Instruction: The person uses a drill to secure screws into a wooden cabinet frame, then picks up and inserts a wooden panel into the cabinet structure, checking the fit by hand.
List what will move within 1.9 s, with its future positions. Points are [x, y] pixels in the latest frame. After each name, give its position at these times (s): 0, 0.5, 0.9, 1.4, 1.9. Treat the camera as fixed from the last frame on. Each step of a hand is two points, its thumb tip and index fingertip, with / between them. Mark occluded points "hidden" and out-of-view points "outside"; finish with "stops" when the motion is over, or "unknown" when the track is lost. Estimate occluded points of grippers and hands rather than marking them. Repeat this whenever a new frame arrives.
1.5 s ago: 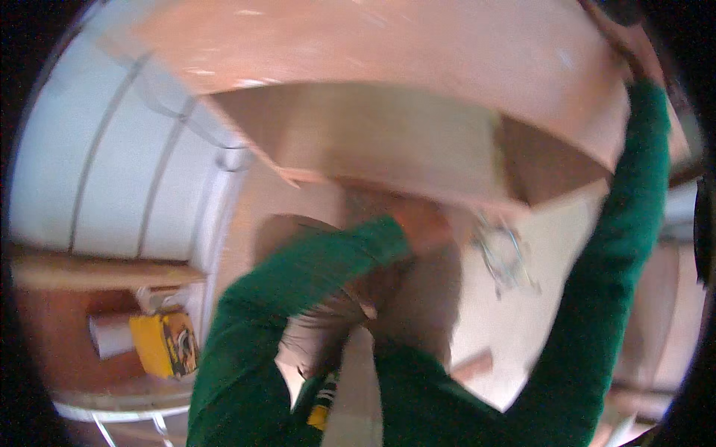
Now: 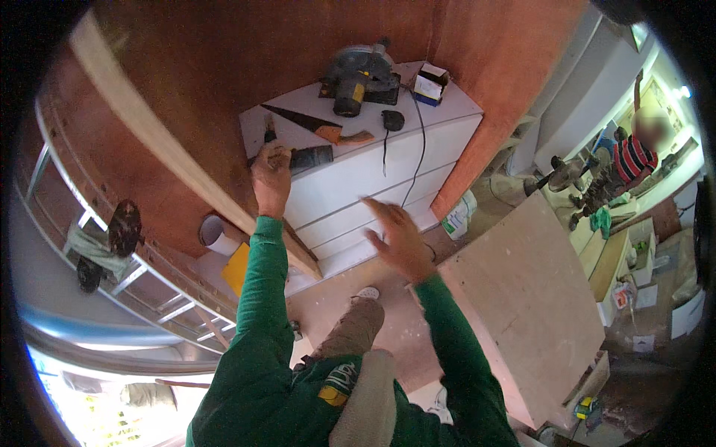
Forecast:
black and yellow cordless drill: [280, 152] [299, 151] [391, 212] [462, 364] [418, 424]
small white and blue cardboard screw box: [430, 84] [430, 84] [440, 90] [438, 95] [449, 116]
left hand: [287, 157]/[284, 145] [392, 89]/[390, 69] [428, 96]/[449, 61] [432, 100]/[449, 81] [442, 114]/[451, 87]
right hand: [372, 234]/[374, 202] [314, 167]/[315, 151] [403, 253]/[407, 220] [433, 383]/[462, 378] [393, 420]/[412, 423]

